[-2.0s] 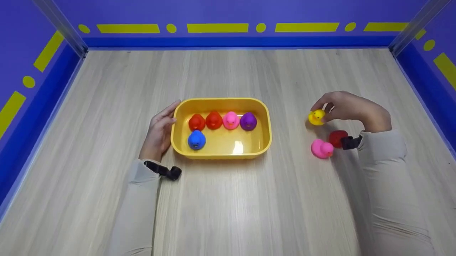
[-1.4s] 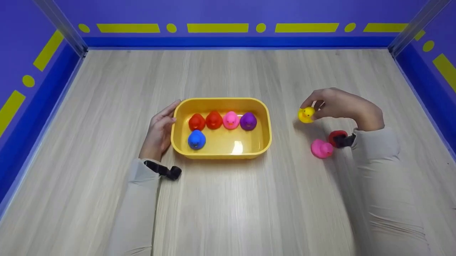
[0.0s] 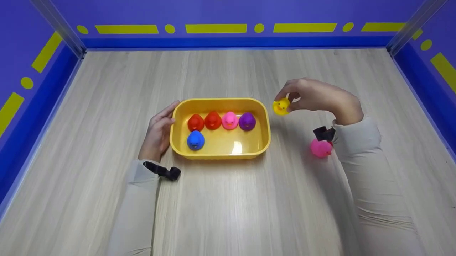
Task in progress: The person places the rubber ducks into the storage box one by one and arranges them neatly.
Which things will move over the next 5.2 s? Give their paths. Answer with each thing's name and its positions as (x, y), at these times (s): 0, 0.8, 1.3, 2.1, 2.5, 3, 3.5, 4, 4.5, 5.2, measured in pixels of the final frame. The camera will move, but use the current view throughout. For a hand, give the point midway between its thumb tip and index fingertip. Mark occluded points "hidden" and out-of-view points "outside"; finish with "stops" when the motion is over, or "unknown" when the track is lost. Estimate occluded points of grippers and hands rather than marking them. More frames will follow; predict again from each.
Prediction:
yellow rubber duck: (281, 107) (260, 109) (245, 113) (228, 121) (222, 127) (218, 131) (213, 136) stops
right hand: (285, 111) (263, 113) (249, 116) (230, 124) (225, 129) (222, 133) (217, 137) stops

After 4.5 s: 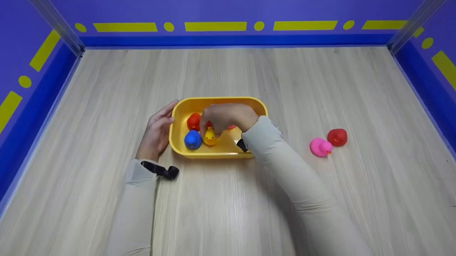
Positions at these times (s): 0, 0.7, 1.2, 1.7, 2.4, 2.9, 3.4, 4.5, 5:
right hand: (214, 140) (214, 140) (213, 136) (221, 130) (247, 121) (267, 120) (284, 123) (315, 130) (325, 132)

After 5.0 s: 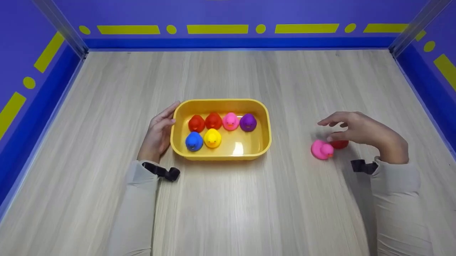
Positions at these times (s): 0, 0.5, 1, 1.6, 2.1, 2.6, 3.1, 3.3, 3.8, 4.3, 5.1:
red rubber duck: (339, 142) (338, 140) (338, 140) (335, 139) (330, 135) (324, 131) (317, 127) (313, 125) (302, 122) (292, 118) (271, 117)
right hand: (327, 135) (335, 139) (340, 142) (340, 142) (336, 138) (328, 135) (320, 132) (317, 131) (306, 128) (295, 124) (275, 123)

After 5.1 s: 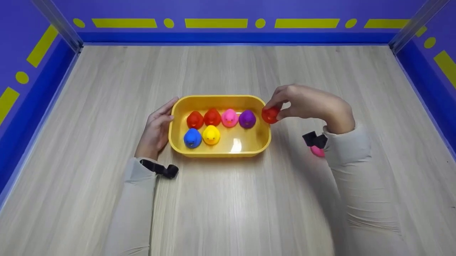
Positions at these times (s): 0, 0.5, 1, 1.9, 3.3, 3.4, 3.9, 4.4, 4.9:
red rubber duck: (271, 114) (257, 117) (245, 122) (232, 131) (227, 135) stops
right hand: (274, 120) (260, 121) (249, 126) (237, 133) (231, 137) (231, 136) (230, 135) (239, 130) (249, 126)

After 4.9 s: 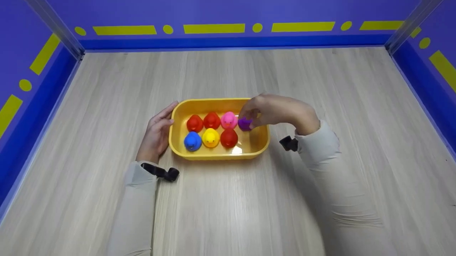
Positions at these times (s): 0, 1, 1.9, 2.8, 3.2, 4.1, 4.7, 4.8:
pink rubber duck: (321, 147) (321, 147) (321, 147) (318, 148) (314, 145) (305, 143) (299, 137) (297, 134)
right hand: (248, 128) (285, 135) (314, 143) (320, 149) (317, 148) (310, 147) (304, 140) (302, 138)

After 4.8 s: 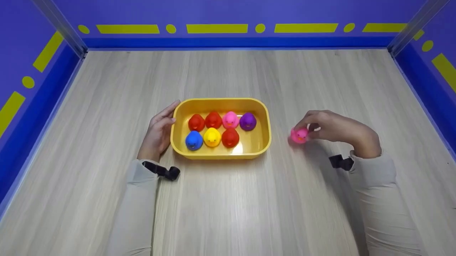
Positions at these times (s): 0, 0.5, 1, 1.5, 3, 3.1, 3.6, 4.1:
pink rubber duck: (299, 135) (291, 126) (277, 120) (266, 121) (250, 134) stops
right hand: (303, 139) (294, 132) (282, 127) (270, 126) (254, 136) (253, 136) stops

